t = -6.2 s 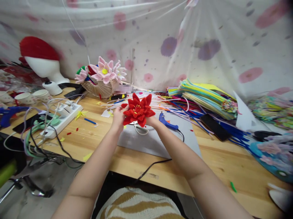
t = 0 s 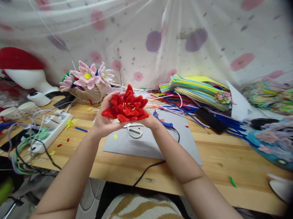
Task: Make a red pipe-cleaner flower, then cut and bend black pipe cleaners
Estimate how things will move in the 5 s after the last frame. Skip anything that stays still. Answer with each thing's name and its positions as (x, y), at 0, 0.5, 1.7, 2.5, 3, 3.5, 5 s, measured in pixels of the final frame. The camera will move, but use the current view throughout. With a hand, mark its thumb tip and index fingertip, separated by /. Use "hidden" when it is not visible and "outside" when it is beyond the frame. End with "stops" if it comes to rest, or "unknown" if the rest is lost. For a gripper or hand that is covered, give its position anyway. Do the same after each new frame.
red pipe-cleaner flower: (127, 108) (133, 108) (162, 115) (163, 114) (164, 116) (163, 114) (166, 115)
left hand: (131, 125)/(120, 92) (125, 123)/(120, 94) (163, 124)/(160, 109) (165, 123)/(159, 110) (163, 120)/(160, 112) (161, 124)/(159, 110) (162, 118)/(165, 109)
right hand: (127, 122)/(123, 103) (136, 107)/(132, 101) (164, 116)/(165, 113) (162, 116)/(162, 111) (163, 117)/(162, 111) (162, 116)/(161, 111) (165, 117)/(164, 117)

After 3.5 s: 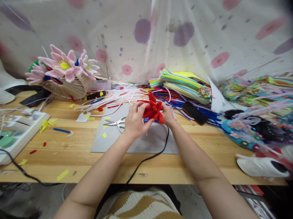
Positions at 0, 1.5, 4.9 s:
left hand: (152, 119)/(150, 105) (153, 113)/(156, 104) (150, 114)/(140, 104)
right hand: (152, 111)/(151, 107) (155, 113)/(154, 113) unknown

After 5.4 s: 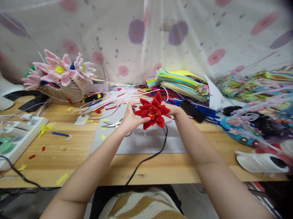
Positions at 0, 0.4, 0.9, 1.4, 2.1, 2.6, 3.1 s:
red pipe-cleaner flower: (153, 112) (153, 112) (156, 110) (163, 114) (166, 112) (170, 106) (174, 101)
left hand: (149, 118)/(137, 107) (154, 117)/(140, 105) (144, 108)/(136, 104) (160, 119)/(152, 102) (167, 122)/(151, 100) (158, 110)/(149, 102) (164, 113)/(163, 115)
right hand: (154, 114)/(154, 115) (153, 116)/(152, 116) (155, 115)/(151, 112) (163, 121)/(163, 120) (167, 118)/(167, 117) (170, 113)/(170, 112) (172, 109)/(174, 109)

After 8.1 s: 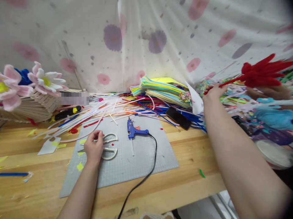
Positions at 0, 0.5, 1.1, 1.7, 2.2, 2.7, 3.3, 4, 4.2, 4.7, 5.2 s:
blue hot glue gun: (135, 130) (135, 130) (135, 130) (135, 130) (137, 130) (157, 125) (159, 125) (147, 126) (138, 126) (125, 122) (103, 124)
white-handled scissors: (103, 145) (103, 145) (103, 145) (103, 145) (103, 145) (103, 145) (105, 147) (117, 141) stops
bunch of white and pale pink pipe cleaners: (95, 111) (95, 111) (95, 111) (95, 111) (95, 111) (100, 109) (94, 113) (94, 113) (94, 111) (89, 116) (89, 116)
left hand: (102, 132)/(102, 132) (103, 132)/(104, 130) (102, 132)/(103, 131) (115, 142)/(113, 134) (114, 135)/(118, 129) (123, 112)/(125, 110) (115, 139)/(118, 132) (93, 130)/(96, 127) (86, 124)/(89, 121) (89, 127)/(90, 121) unknown

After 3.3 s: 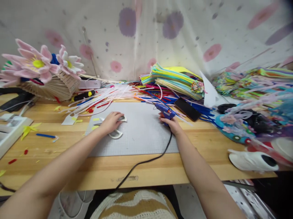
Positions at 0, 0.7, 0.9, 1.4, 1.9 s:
blue hot glue gun: (165, 111) (152, 109) (144, 108) (133, 104) (113, 104)
white-handled scissors: (114, 125) (124, 119) stops
left hand: (123, 121)/(125, 115) (104, 110)/(106, 109) (98, 105)/(101, 103) (101, 107)/(102, 102) unknown
right hand: (161, 119)/(160, 114) (146, 118)/(145, 112) (139, 117)/(138, 112) (125, 109)/(129, 106) (107, 115)/(112, 102)

